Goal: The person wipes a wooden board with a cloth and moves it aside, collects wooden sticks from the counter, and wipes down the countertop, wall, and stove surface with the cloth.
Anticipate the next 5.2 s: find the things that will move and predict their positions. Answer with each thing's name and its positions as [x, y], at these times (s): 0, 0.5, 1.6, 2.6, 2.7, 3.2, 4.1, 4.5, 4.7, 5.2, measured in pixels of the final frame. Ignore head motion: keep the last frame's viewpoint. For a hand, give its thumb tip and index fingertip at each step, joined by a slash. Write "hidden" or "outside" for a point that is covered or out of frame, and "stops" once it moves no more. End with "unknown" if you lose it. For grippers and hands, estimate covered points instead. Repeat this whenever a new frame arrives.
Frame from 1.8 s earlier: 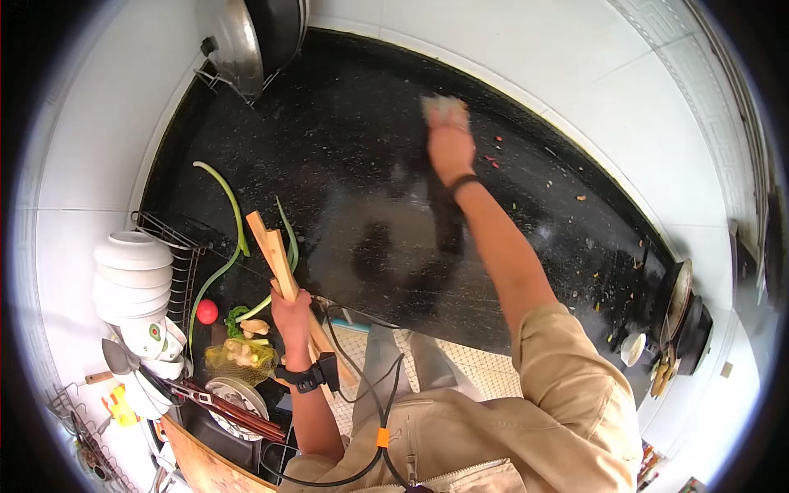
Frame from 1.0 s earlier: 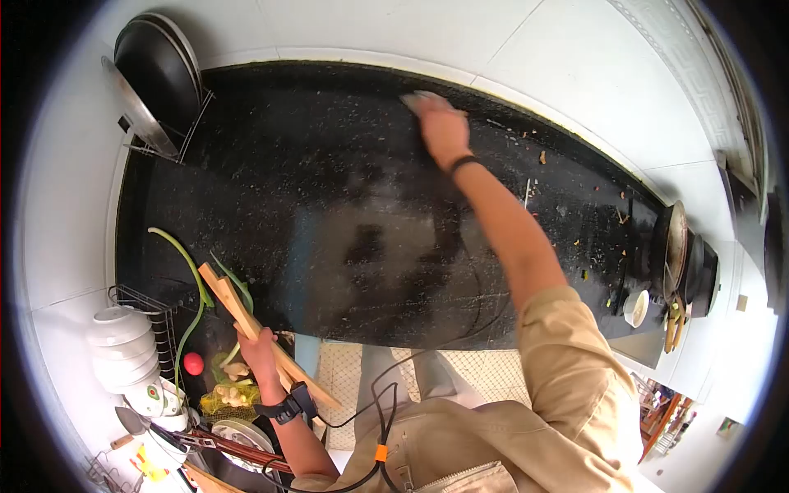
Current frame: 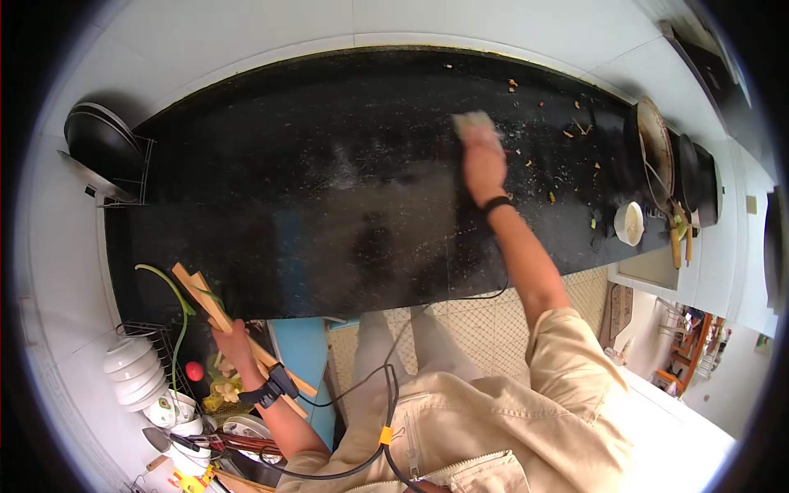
grey cleaning cloth: [473, 126] [375, 171] [568, 218] [534, 251] [490, 274] [530, 240] [527, 193] [522, 204] [528, 174] [439, 127]
bundle of wooden sticks: [234, 333] [255, 266] [242, 275] [244, 268] stops
left hand: [237, 317]/[223, 311] [270, 261]/[253, 259] [265, 236]/[230, 236] [339, 234]/[317, 217] stops
right hand: [473, 139]/[473, 122] [380, 184]/[376, 171] [570, 233]/[570, 218] [534, 277]/[535, 264] [499, 290]/[497, 278] [528, 265]/[529, 252] [519, 202]/[515, 192] [518, 214]/[514, 206] [523, 191]/[518, 183] [438, 138]/[430, 129]

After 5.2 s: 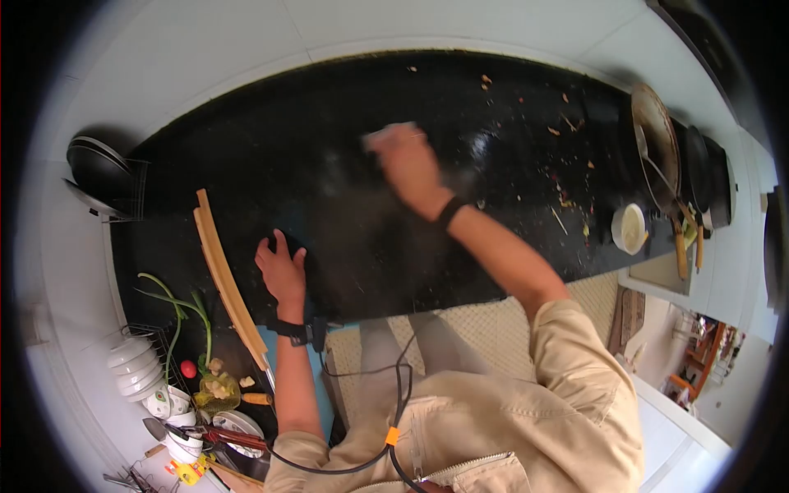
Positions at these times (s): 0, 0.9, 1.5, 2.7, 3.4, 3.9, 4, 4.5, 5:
grey cleaning cloth: [385, 138] [499, 79] [477, 70] [94, 75] [140, 66] [168, 50] [272, 52] [229, 87] [139, 123]
left hand: [299, 249]/[278, 228] [299, 250]/[277, 227] [296, 250]/[281, 234] [401, 274]/[411, 243] [346, 233]/[353, 190] [345, 218]/[363, 183] [352, 223]/[370, 195] [312, 225]/[326, 207] [291, 224]/[303, 202]
right hand: [385, 150]/[376, 141] [521, 80]/[507, 70] [503, 56]/[478, 48] [100, 58]/[92, 64] [152, 47]/[130, 61] [179, 35]/[167, 42] [285, 44]/[269, 50] [238, 77]/[221, 89] [143, 114]/[134, 121]

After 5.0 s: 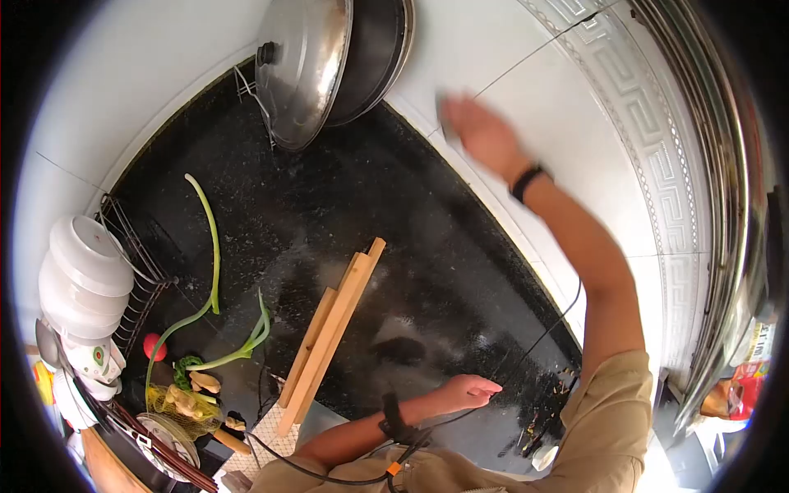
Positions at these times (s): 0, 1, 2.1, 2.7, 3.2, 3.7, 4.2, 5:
grey cleaning cloth: [446, 115] [644, 279] [631, 255] [632, 279] [624, 311] [601, 325] [599, 328] hidden
left hand: [487, 398]/[499, 388] [513, 447]/[515, 443] [528, 455]/[529, 449] [530, 454]/[533, 447] [528, 456]/[526, 451] [522, 459]/[518, 454] [528, 452]/[523, 449] [521, 463]/[514, 460]
right hand: [465, 123]/[447, 103] [651, 287]/[656, 276] [630, 267]/[635, 258] [634, 292]/[637, 283] [626, 319]/[632, 313] [603, 331]/[606, 325] [600, 331]/[600, 327] [648, 357]/[648, 355]

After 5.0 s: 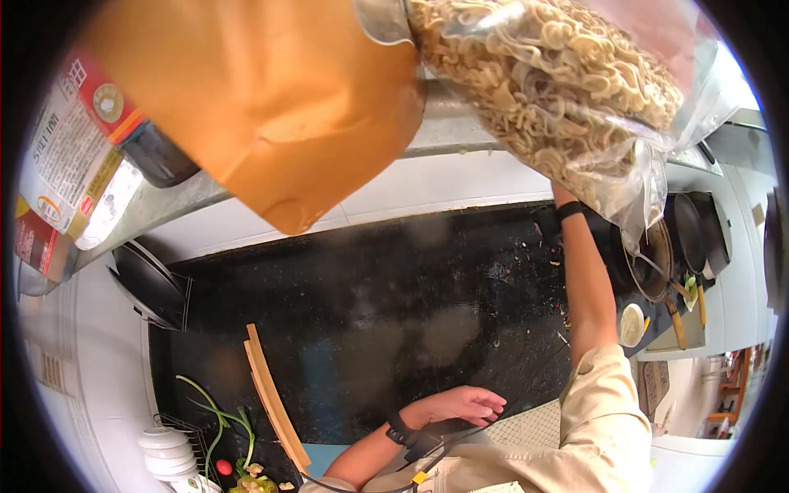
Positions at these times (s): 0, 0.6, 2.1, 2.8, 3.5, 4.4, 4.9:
grey cleaning cloth: hidden hidden [472, 153] [606, 132] hidden [615, 163] [592, 172]
right hand: [555, 137]/[555, 134] [432, 137]/[436, 120] [473, 170]/[485, 152] [596, 138]/[603, 136] [624, 142]/[628, 142] [604, 164]/[604, 168] [584, 172]/[581, 176]

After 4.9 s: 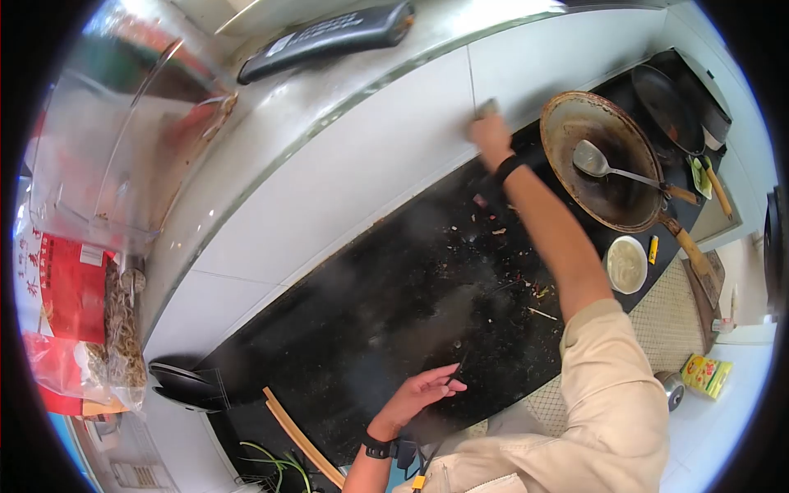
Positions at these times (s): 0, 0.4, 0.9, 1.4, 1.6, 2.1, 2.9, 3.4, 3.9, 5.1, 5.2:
grey cleaning cloth: [486, 112] [348, 216] [498, 135] [339, 242] [369, 227] [315, 264] [414, 202] [320, 243] [381, 207] [466, 167] [491, 153]
left hand: [447, 384]/[456, 363] [455, 391]/[464, 371] [450, 399]/[461, 380] [436, 419]/[446, 399] [441, 424]/[453, 404] [392, 443]/[405, 426] [396, 443]/[411, 426] [403, 433]/[418, 415] [434, 427]/[448, 408] [468, 403]/[481, 386] [466, 404]/[480, 387]
right hand: [476, 117]/[475, 124] [354, 207]/[356, 206] [487, 139]/[489, 143] [338, 249]/[339, 253] [380, 237]/[381, 236] [319, 269]/[322, 269] [417, 199]/[424, 198] [309, 227]/[324, 224] [370, 196]/[380, 200] [475, 165]/[477, 164] [496, 150]/[499, 148]

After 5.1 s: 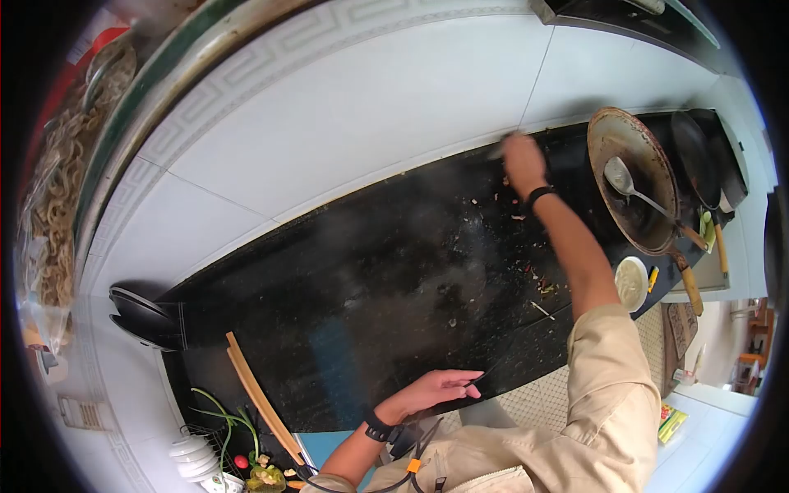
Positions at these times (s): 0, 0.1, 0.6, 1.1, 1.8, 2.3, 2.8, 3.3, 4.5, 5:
grey cleaning cloth: [503, 145] [531, 140] [287, 152] [368, 117] [416, 109] [418, 121] [431, 105] [430, 112] [310, 131] [280, 148]
left hand: [467, 388]/[480, 372] [464, 388]/[478, 372] [435, 398]/[450, 379] [432, 401]/[448, 381] [435, 402]/[450, 382] [443, 405]/[459, 383] [448, 407]/[463, 385] [443, 410]/[457, 388] [431, 409]/[443, 387] [414, 426]/[429, 403]
right hand: [512, 146]/[514, 146] [538, 138]/[540, 138] [314, 149]/[310, 135] [365, 112]/[374, 104] [406, 97]/[419, 94] [417, 103]/[428, 102] [428, 86]/[438, 86] [431, 88]/[435, 93] [301, 112]/[324, 107] [276, 127]/[301, 123]

